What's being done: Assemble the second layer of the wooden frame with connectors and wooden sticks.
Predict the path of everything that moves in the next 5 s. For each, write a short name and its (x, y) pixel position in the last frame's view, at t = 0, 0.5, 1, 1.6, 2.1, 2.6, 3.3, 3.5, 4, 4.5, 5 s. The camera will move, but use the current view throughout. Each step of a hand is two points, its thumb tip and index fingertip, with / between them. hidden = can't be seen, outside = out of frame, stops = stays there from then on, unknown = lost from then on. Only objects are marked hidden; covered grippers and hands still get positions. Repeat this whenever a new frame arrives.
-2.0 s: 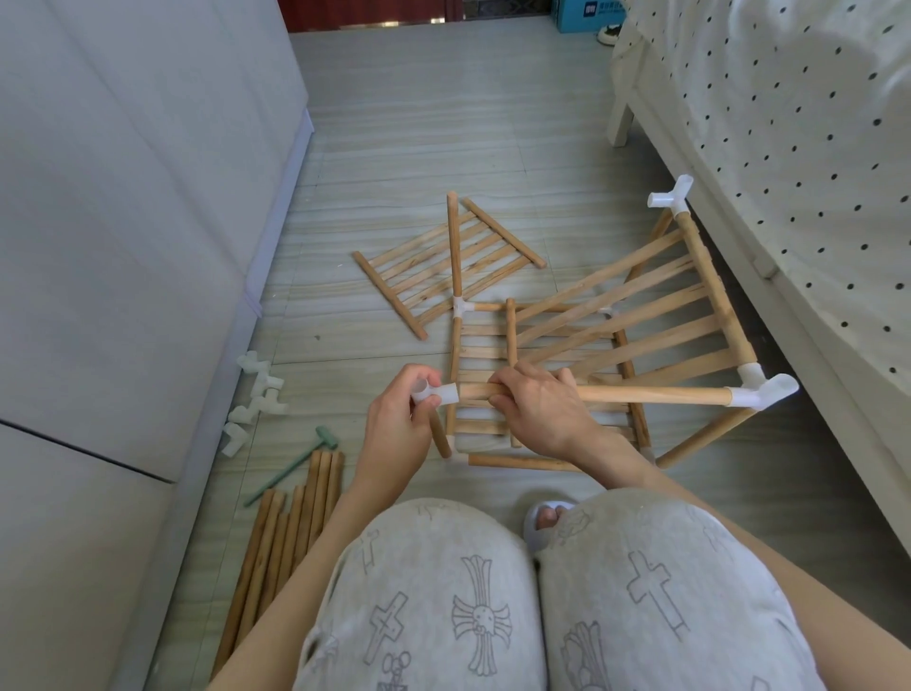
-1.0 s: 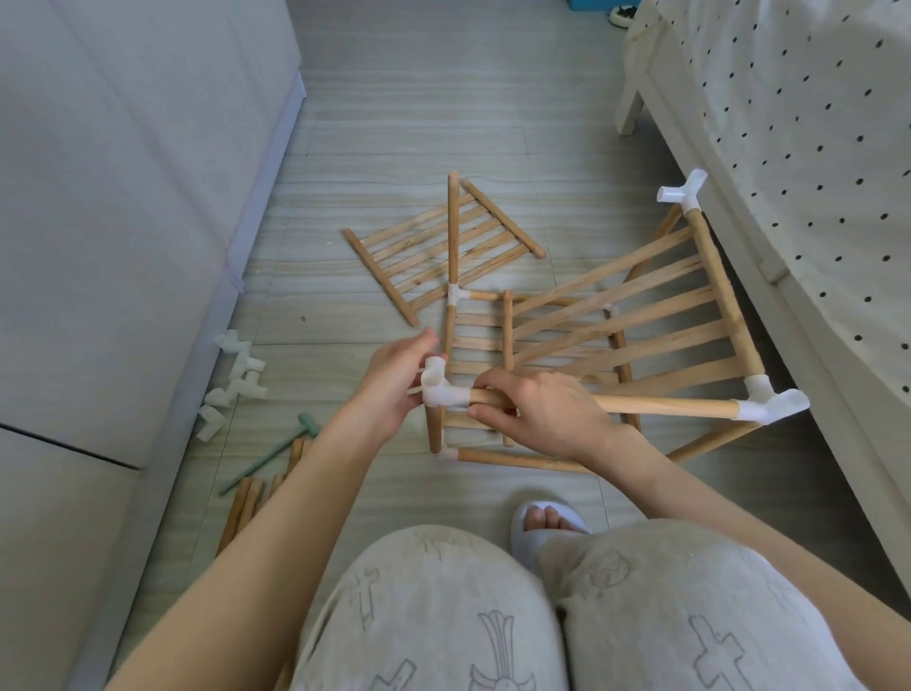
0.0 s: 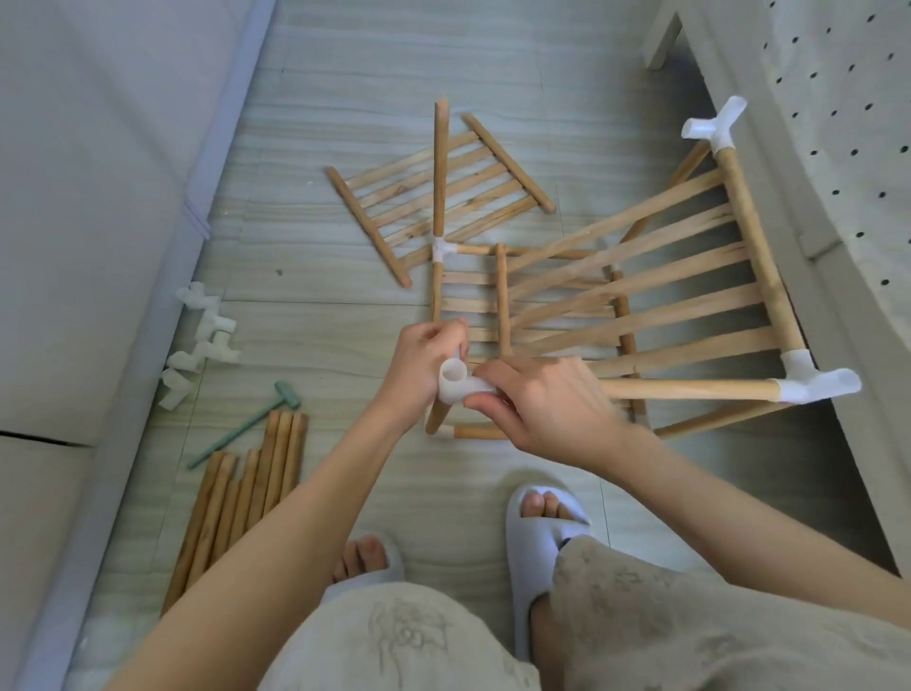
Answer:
partly assembled wooden slatted rack: (612, 302) (606, 306) (594, 316) (598, 311) (601, 310) (610, 312) (611, 307) (604, 309) (600, 297) (598, 301) (605, 307)
white plastic corner connector: (455, 380) (463, 389) (462, 402) (457, 387) (457, 386) (457, 382) (460, 395) (463, 409) (465, 396) (463, 410) (453, 405)
left hand: (460, 329)/(448, 356) (452, 347)/(472, 409) (452, 370)/(453, 402) (439, 379)/(462, 382) (456, 396)/(472, 376) (453, 397)/(472, 376) (464, 355)/(471, 407) (464, 369)/(464, 417) (468, 356)/(473, 406) (464, 371)/(470, 413) (440, 356)/(467, 424)
right hand: (468, 395)/(488, 389) (466, 403)/(471, 382) (464, 417)/(488, 405) (468, 409)/(487, 390) (466, 403)/(491, 389) (465, 397)/(472, 362) (460, 413)/(490, 386) (474, 427)/(510, 411) (470, 418)/(488, 390) (484, 416)/(498, 405) (506, 359)/(507, 382)

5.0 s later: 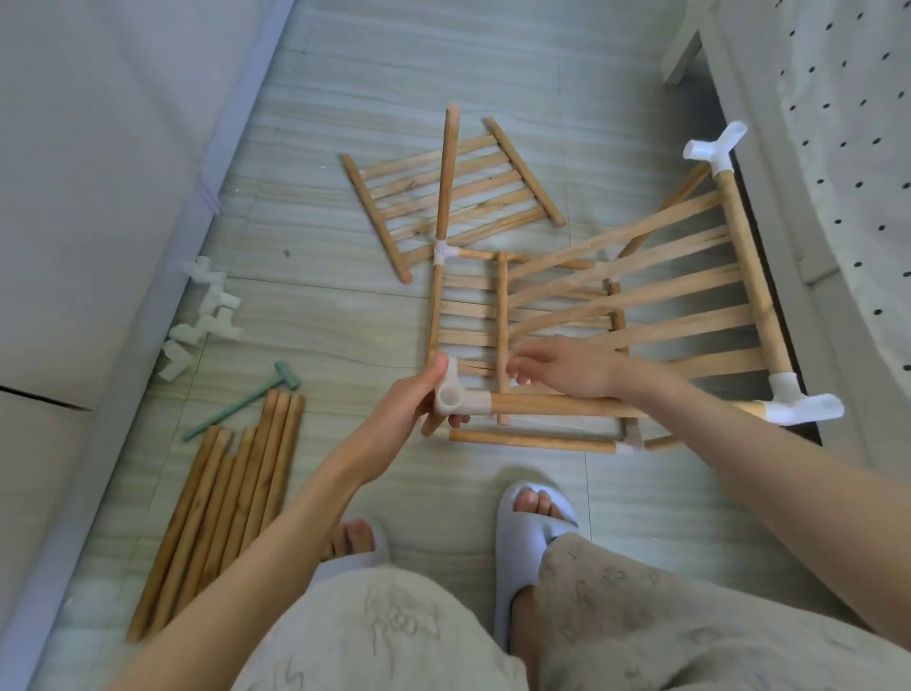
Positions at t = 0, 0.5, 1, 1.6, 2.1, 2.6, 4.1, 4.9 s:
partly assembled wooden slatted rack: (609, 313) (600, 308) (596, 292) (594, 287) (597, 289) (606, 291) stops
white plastic corner connector: (454, 396) (454, 401) (458, 407) (460, 414) (464, 410) (456, 402) stops
left hand: (446, 348)/(466, 416) (454, 362)/(452, 409) (450, 368)/(465, 418) (450, 381)/(475, 408) (449, 378)/(478, 405) (449, 366)/(459, 353) (467, 424)/(457, 317) (459, 432)/(457, 319)
right hand: (507, 357)/(506, 379) (530, 395)/(539, 380) (500, 372)/(506, 349) (498, 351)/(505, 344) (501, 353)/(502, 340) (488, 375)/(495, 317) (454, 430)/(454, 328) (465, 433)/(471, 344)

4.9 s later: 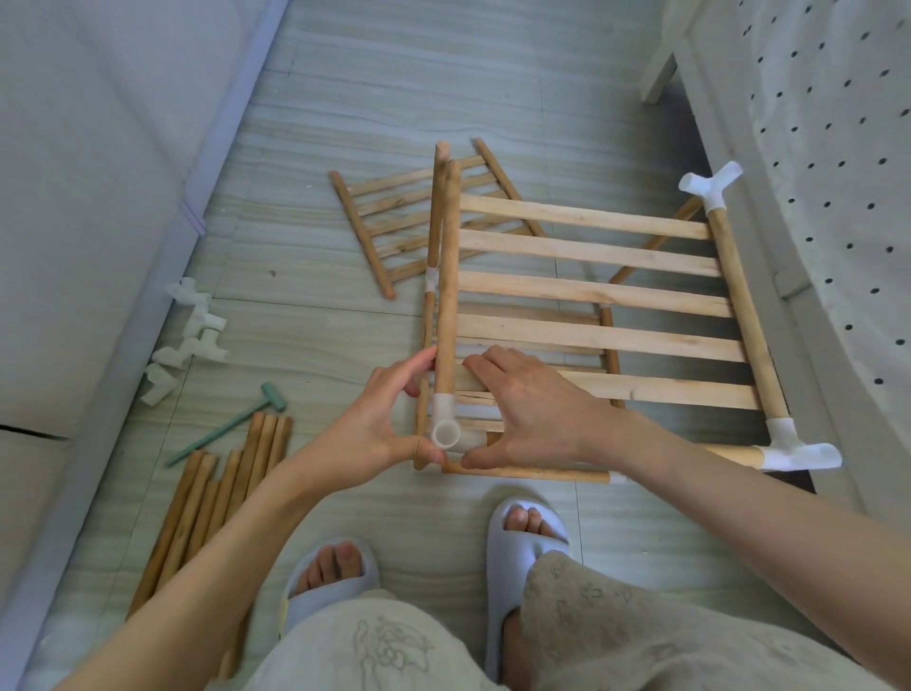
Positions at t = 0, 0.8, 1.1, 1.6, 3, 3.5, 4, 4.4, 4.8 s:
partly assembled wooden slatted rack: (587, 316) (596, 326) (594, 322) (592, 321) (587, 338) (557, 330) (513, 339) (505, 339) (509, 318)
white plastic corner connector: (446, 426) (410, 394) stops
left hand: (447, 456)/(442, 343) (559, 399)/(514, 362) (533, 380)/(493, 377) (523, 382)/(492, 382) (529, 394)/(549, 363) (475, 391)/(484, 362) (442, 351)/(458, 348) (369, 139)/(354, 142) (408, 142)/(417, 163)
right hand: (452, 457)/(458, 366) (628, 456)/(672, 373) (629, 443)/(671, 397) (630, 443)/(669, 391) (692, 371)/(703, 347) (677, 375)/(723, 318) (655, 321)/(666, 293) (486, 198)/(492, 163) (450, 171)/(457, 170)

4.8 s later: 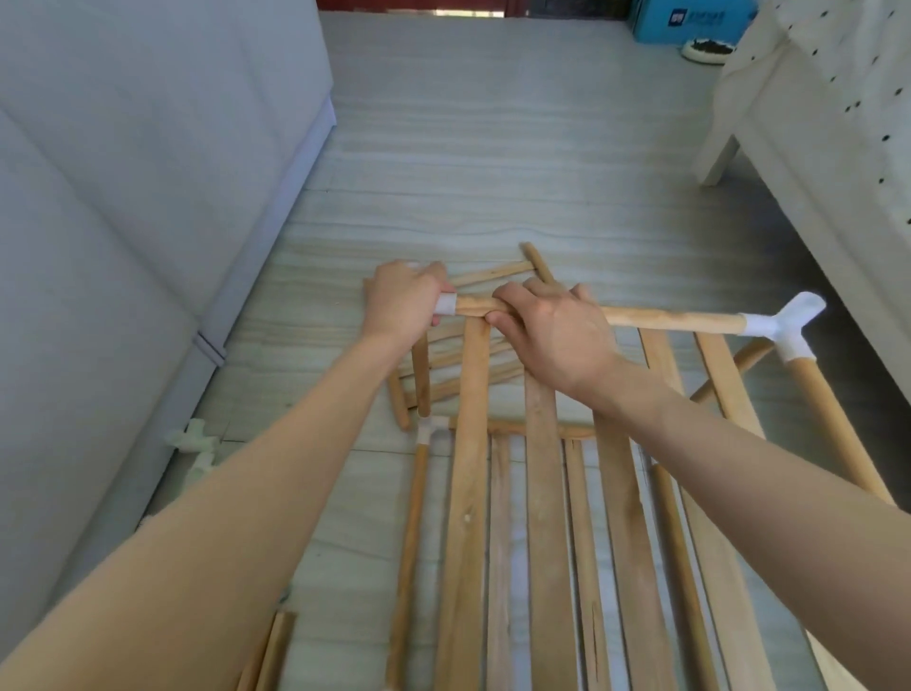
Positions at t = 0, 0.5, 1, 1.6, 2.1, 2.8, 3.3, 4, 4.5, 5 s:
partly assembled wooden slatted rack: (584, 506) (577, 503) (581, 505) (583, 514) (594, 518) (598, 546) (662, 662) (650, 615) (632, 610) (644, 631)
round wooden stick: (276, 655) (276, 655) (276, 655) (276, 655) (276, 655) (276, 655) (276, 655) (276, 655) outside outside
left hand: (437, 271)/(448, 297) (417, 265)/(420, 286) (417, 288)/(415, 301) (417, 290)/(423, 309) (419, 297)/(423, 313) (443, 289)/(434, 294) (319, 620)/(350, 568) outside outside outside/(277, 664)
right hand: (491, 307)/(500, 300) (477, 308)/(482, 303) (482, 312)/(488, 308) (479, 316)/(485, 309) (483, 319)/(490, 311) (498, 393)/(491, 326) outside/(455, 670) outside outside outside

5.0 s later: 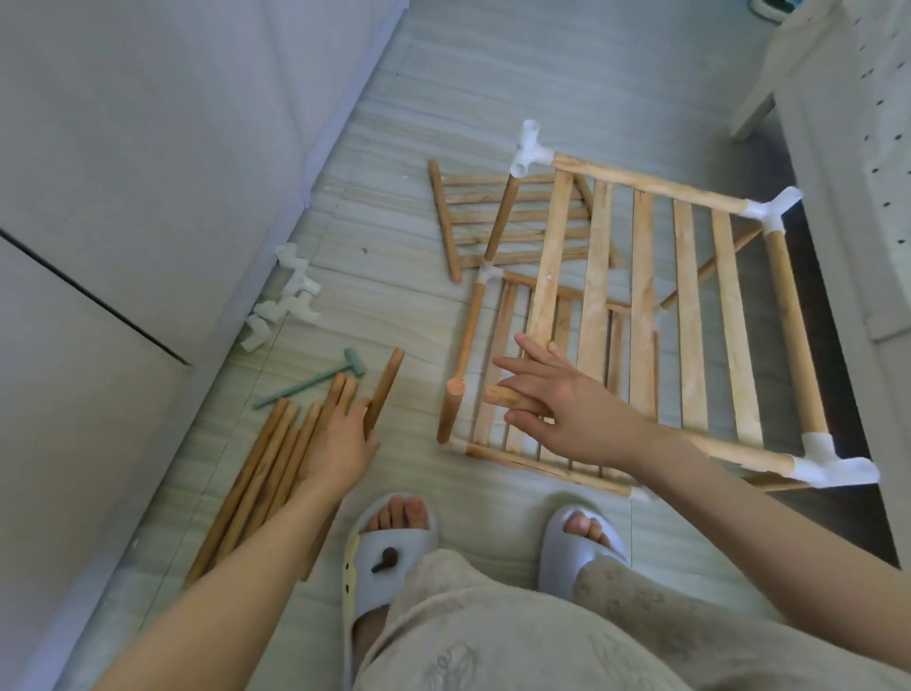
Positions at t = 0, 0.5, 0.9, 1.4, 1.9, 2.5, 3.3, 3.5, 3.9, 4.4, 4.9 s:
partly assembled wooden slatted rack: (641, 322) (638, 343) (633, 335) (634, 336) (634, 338) (637, 336) (594, 327) (597, 334) (597, 328) (637, 349) (637, 349)
round wooden stick: (352, 459) (414, 387) (468, 319) (479, 304) (484, 297) (491, 289) (476, 294) (476, 297) (476, 298) (491, 289) (491, 289)
white plastic corner connector: (299, 308) (299, 308) (299, 308) (299, 308) (299, 308) (299, 308) (299, 308) (311, 315) (340, 310) (416, 308) (457, 333)
left hand: (373, 433)/(369, 398) (422, 325)/(435, 312) (470, 273)/(481, 263) (478, 257)/(485, 247) (487, 249)/(497, 248) (490, 282)/(491, 305) (303, 329)/(294, 292) (307, 320)/(299, 302) (342, 316)/(330, 310) (414, 323)/(398, 310) (453, 334)/(456, 313)
right hand: (502, 409)/(490, 388) (508, 384)/(492, 346) (517, 359)/(511, 314) (519, 359)/(512, 318) (512, 358)/(500, 338) (501, 358)/(495, 348) (460, 272)/(470, 288) (460, 272)/(472, 291) (459, 278)/(459, 282) (486, 321)/(477, 293) (468, 349)/(477, 360)

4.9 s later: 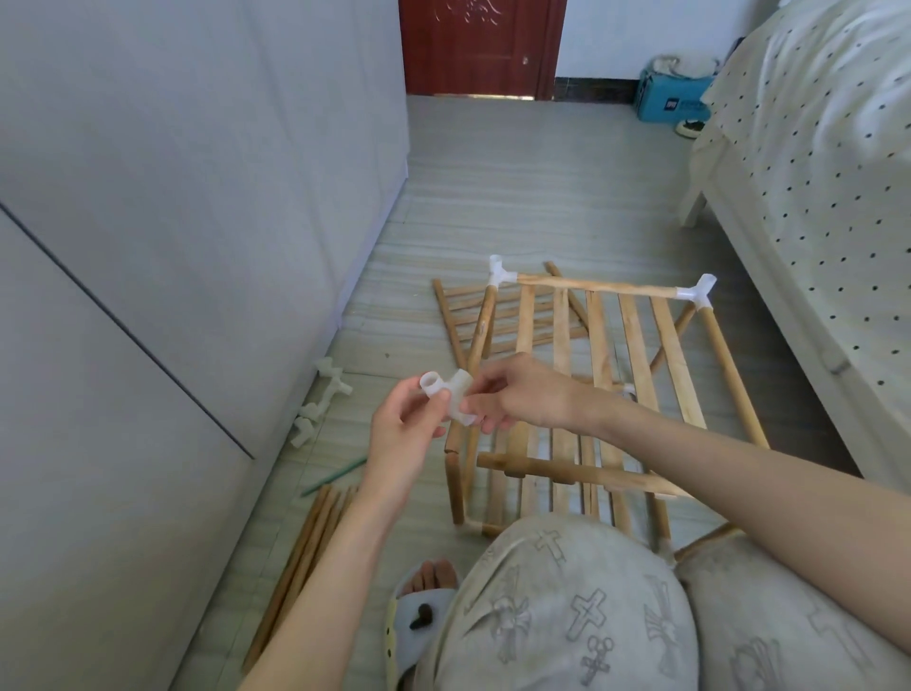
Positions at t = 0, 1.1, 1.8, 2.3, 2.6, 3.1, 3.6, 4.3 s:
round wooden stick: (473, 359) (473, 359) (473, 359) (473, 355) (475, 354) (479, 350) (482, 347) (485, 340)
white plastic corner connector: (450, 393) (451, 444) (452, 449) (450, 452) (448, 452) (448, 450) (456, 444) (470, 427)
left hand: (445, 392)/(444, 377) (448, 445)/(441, 447) (447, 448)/(447, 457) (447, 458)/(444, 466) (448, 462)/(445, 464) (452, 455)/(445, 449) (459, 447)/(453, 448) (474, 440)/(470, 432)
right hand: (456, 401)/(463, 408) (500, 475)/(507, 467) (472, 392)/(475, 405) (459, 401)/(454, 411) (462, 395)/(458, 407) (466, 381)/(463, 392) stops

